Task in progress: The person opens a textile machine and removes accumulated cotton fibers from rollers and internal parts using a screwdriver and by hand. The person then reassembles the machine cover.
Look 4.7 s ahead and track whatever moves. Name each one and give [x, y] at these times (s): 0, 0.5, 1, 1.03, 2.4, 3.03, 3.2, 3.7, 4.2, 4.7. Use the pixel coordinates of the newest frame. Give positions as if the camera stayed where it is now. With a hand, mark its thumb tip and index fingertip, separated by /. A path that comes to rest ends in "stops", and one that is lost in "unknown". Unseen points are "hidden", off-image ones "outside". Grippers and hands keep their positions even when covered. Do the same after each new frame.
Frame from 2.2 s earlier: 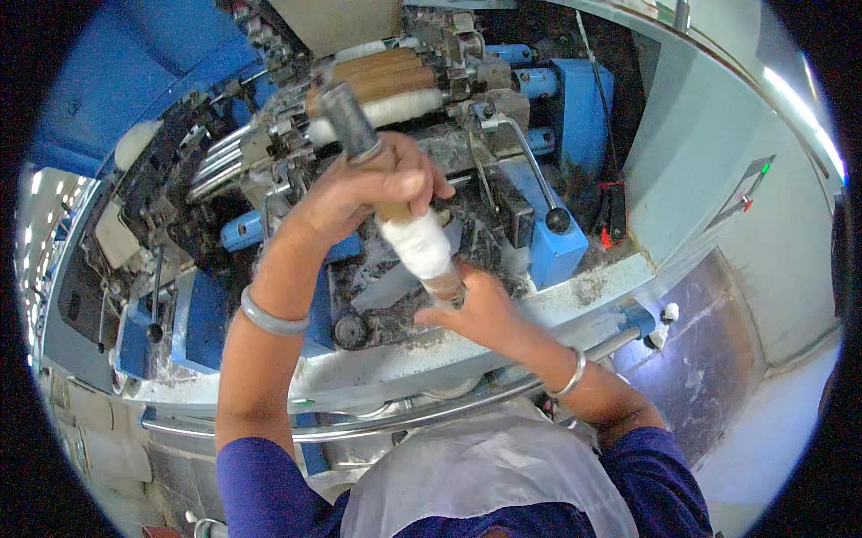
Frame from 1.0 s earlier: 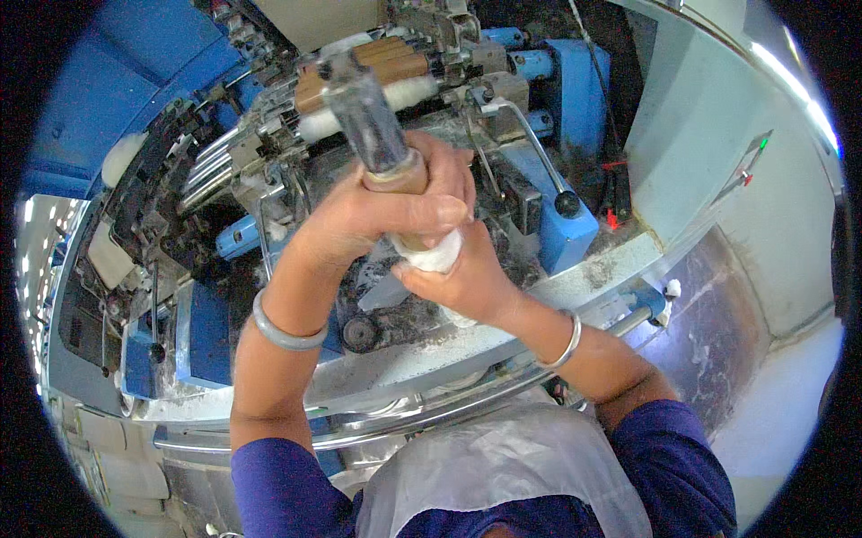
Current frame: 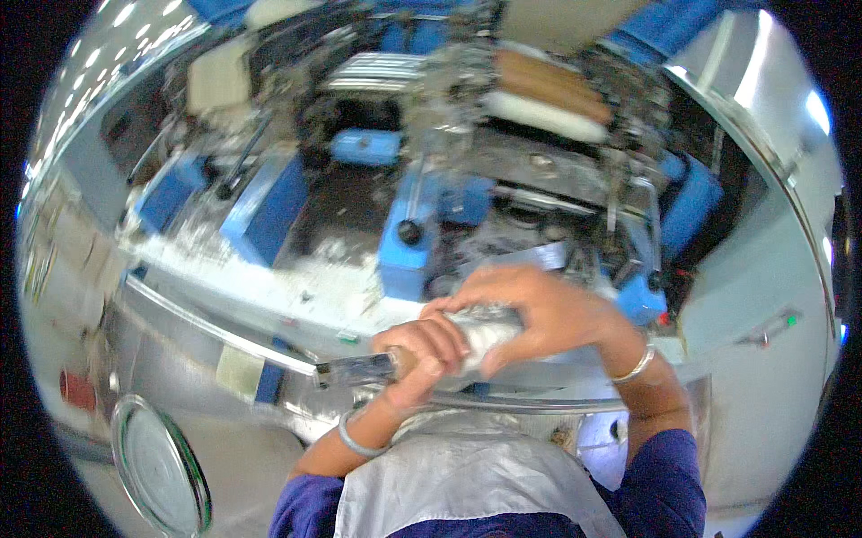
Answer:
tan rubber roller with metal ends: [451, 347] [446, 375] [437, 362] [439, 362] [594, 211] [605, 211] stops
wad of white cotton fibers: [485, 336] [489, 357] [475, 349] [478, 349] [589, 250] [599, 247] stops
small thin metal pick tool: hidden hidden [336, 247] [335, 248] [641, 291] [609, 249] [605, 243] [587, 263] [595, 257] [602, 256]
left hand: [443, 362]/[435, 360] [451, 370]/[459, 361] [432, 371]/[444, 347] [437, 370]/[446, 347] [635, 168]/[609, 196] [638, 183]/[613, 208] [638, 196]/[617, 208] [633, 209]/[621, 203] stops
right hand: [475, 367]/[453, 306] [359, 210]/[368, 207] [349, 245]/[350, 234] [348, 245]/[349, 234] [628, 294]/[636, 277] [615, 250]/[610, 250] [608, 248]/[606, 250] [584, 281]/[585, 276] [597, 268]/[592, 275] [613, 274]/[601, 266]

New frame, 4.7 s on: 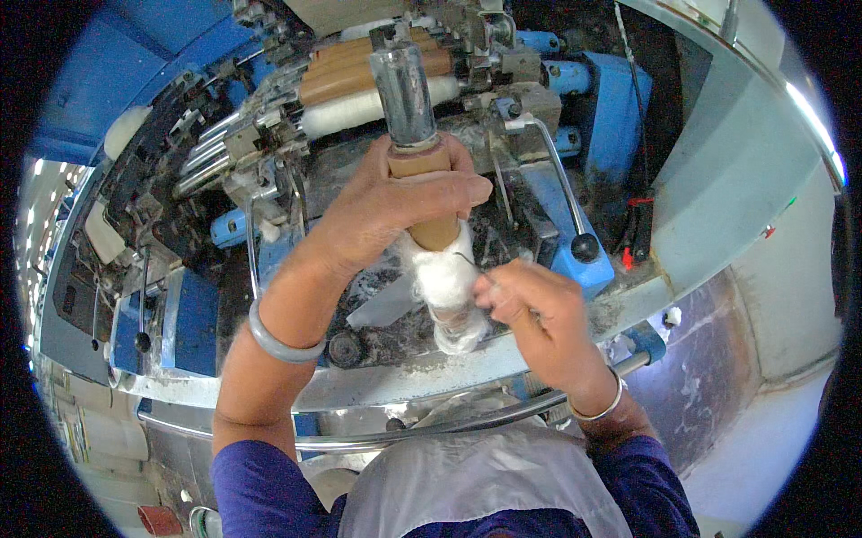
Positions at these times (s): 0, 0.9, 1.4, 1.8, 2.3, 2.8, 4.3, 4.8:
tan rubber roller with metal ends: [431, 225] [435, 220] [435, 223] [432, 217] [434, 216] [431, 217] [420, 202] [429, 208]
wad of white cotton fibers: [443, 276] [440, 271] [441, 276] [444, 272] [443, 270] [441, 271] [435, 254] [440, 261]
small thin metal pick tool: [473, 268] [464, 269] [465, 280] [473, 261] [470, 271] [468, 276] [458, 331] [445, 327]
left hand: [483, 189]/[465, 188] [490, 176]/[466, 185] [486, 181]/[458, 186] [482, 173]/[459, 184] [490, 171]/[462, 181] [487, 179]/[459, 183] [473, 162]/[454, 166] [467, 166]/[455, 178]
right hand: [495, 287]/[479, 279] [469, 279]/[472, 284] [460, 298]/[463, 299] [484, 267]/[483, 255] [468, 282]/[470, 272] [461, 295]/[464, 289] [465, 340]/[452, 324] [467, 334]/[445, 317]

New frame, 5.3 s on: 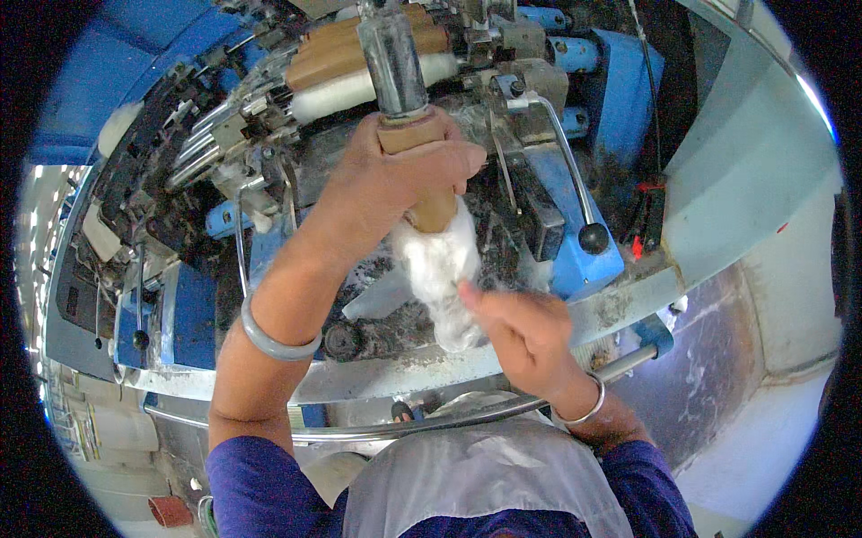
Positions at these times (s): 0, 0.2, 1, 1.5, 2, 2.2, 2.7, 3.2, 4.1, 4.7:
wad of white cotton fibers: [438, 262] [437, 251] [432, 266] [434, 271] [437, 271] [443, 282] [436, 275] [436, 291] [426, 276] [436, 276]
small thin metal pick tool: [459, 285] [504, 303] [451, 257] [453, 245] [512, 317] [470, 260] [508, 328] [471, 286] [456, 356] [459, 351]
left hand: [463, 146]/[448, 163] [469, 142]/[451, 158] [467, 155]/[452, 161] [486, 155]/[464, 165] [475, 148]/[458, 164] [493, 158]/[468, 173] [483, 149]/[465, 156] [490, 168]/[467, 176] [478, 156]/[463, 158] [475, 147]/[462, 159]
right hand: [473, 319]/[452, 305] [499, 325]/[482, 302] [479, 281]/[459, 266] [486, 269]/[466, 248] [509, 335]/[489, 320] [505, 277]/[480, 259] [513, 346]/[495, 330] [487, 318]/[469, 304] [486, 346]/[471, 332] [480, 346]/[463, 333]

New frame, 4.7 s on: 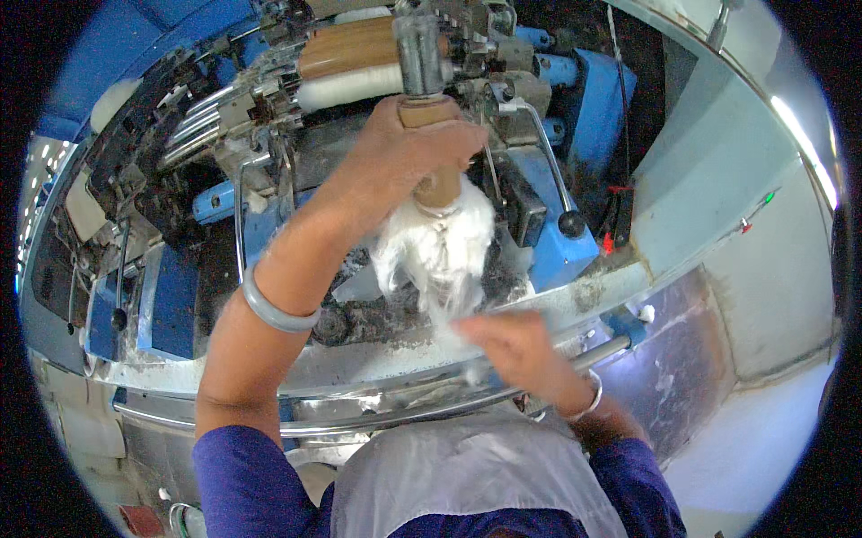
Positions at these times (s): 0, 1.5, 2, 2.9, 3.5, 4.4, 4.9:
tan rubber roller with metal ends: [435, 180] [438, 185] [439, 188] [442, 193] [347, 309] [304, 289] [243, 319]
wad of white cotton fibers: [436, 246] [439, 253] [433, 258] [434, 263] [422, 320] [433, 377] [436, 361]
small thin metal pick tool: [453, 324] [493, 272] [458, 246] [467, 281] [475, 284] hidden hidden
left hand: [479, 133]/[464, 145] [491, 140]/[469, 155] [501, 140]/[471, 160] [503, 146]/[473, 161] [326, 251]/[341, 253] [207, 219]/[253, 249] [122, 306]/[160, 320]
right hand: [472, 319]/[457, 306] [503, 283]/[488, 265] [478, 256]/[465, 239] [486, 293]/[468, 282] [487, 290]/[484, 276] [392, 356]/[391, 286] [449, 369]/[439, 351]

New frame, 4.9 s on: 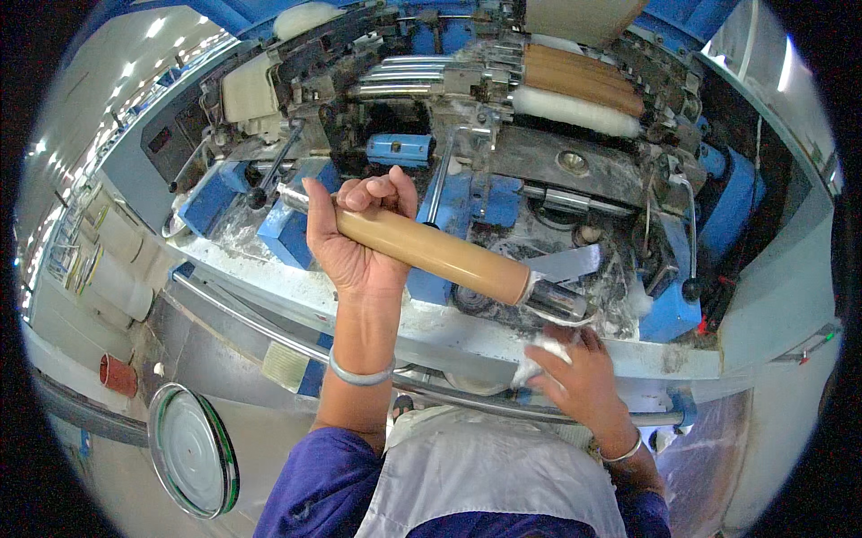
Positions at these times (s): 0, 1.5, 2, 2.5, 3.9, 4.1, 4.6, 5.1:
tan rubber roller with metal ends: [424, 250] [507, 261] [508, 283] [529, 270] [476, 265] [448, 268] [407, 250] [421, 257]
hinged metal roller pressure arm: [669, 83] [669, 83] [669, 83] [669, 83] [669, 83] [669, 83] [664, 45] [668, 7]
left hand: [295, 182]/[337, 213] [387, 178]/[422, 215] [381, 191]/[419, 237] [383, 182]/[417, 222] [349, 193]/[376, 232] [311, 205]/[342, 241] [282, 209]/[308, 242] [298, 199]/[324, 236]
right hand: [548, 375]/[549, 355] [660, 425]/[673, 388] [612, 314]/[613, 313] [622, 319]/[606, 313] [699, 361]/[713, 326] [725, 176]/[736, 142] [702, 30]/[697, 11] outside

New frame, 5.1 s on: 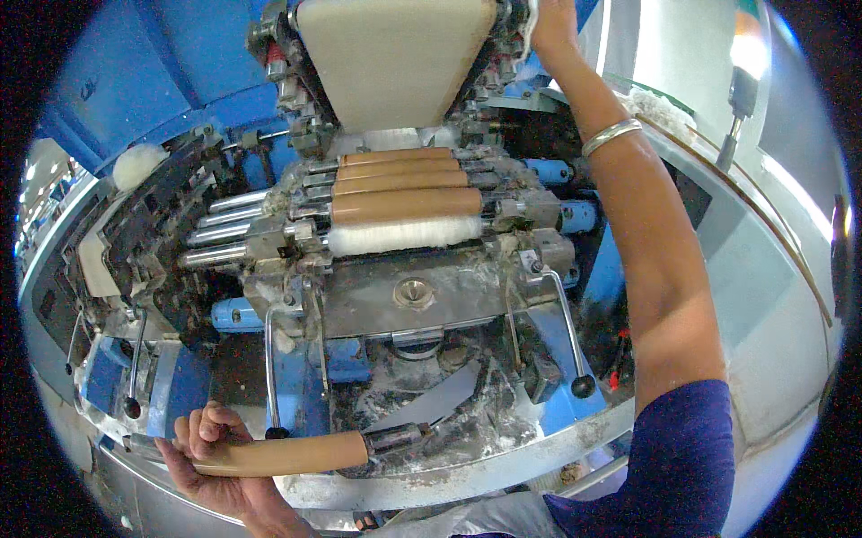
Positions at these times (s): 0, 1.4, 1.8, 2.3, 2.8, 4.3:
tan rubber roller with metal ends: [283, 455] outside hidden hidden outside [392, 197]
tan rubber roller with metal ends: [405, 204] [181, 265] [108, 473] [126, 423] [118, 420] [118, 420]
right hand: outside [232, 278]/[161, 255] [118, 474]/[109, 472] [129, 427]/[127, 421] [126, 481]/[126, 460] [388, 218]/[381, 185]

